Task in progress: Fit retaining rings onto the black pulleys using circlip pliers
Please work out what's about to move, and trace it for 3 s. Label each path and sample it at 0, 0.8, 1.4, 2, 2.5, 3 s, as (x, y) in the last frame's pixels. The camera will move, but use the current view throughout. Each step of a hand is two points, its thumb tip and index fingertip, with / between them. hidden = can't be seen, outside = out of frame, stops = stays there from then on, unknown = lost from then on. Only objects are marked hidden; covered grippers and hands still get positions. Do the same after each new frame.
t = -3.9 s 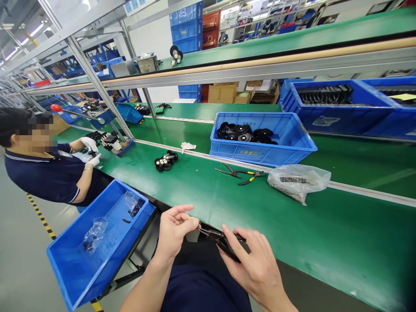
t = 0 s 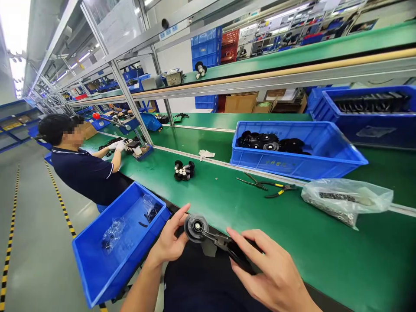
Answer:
black circlip pliers: (229, 246) (239, 248) (224, 247) (209, 246) (216, 247) (219, 247)
black pulley: (196, 228) (203, 231) (204, 232) (183, 236) (187, 237) (189, 232)
left hand: (192, 232)/(188, 205) (194, 233)/(194, 207) (190, 234)/(200, 212) (174, 237)/(178, 218) (177, 236)/(184, 220) (180, 229)/(178, 213)
right hand: (240, 251)/(227, 231) (254, 254)/(239, 233) unknown

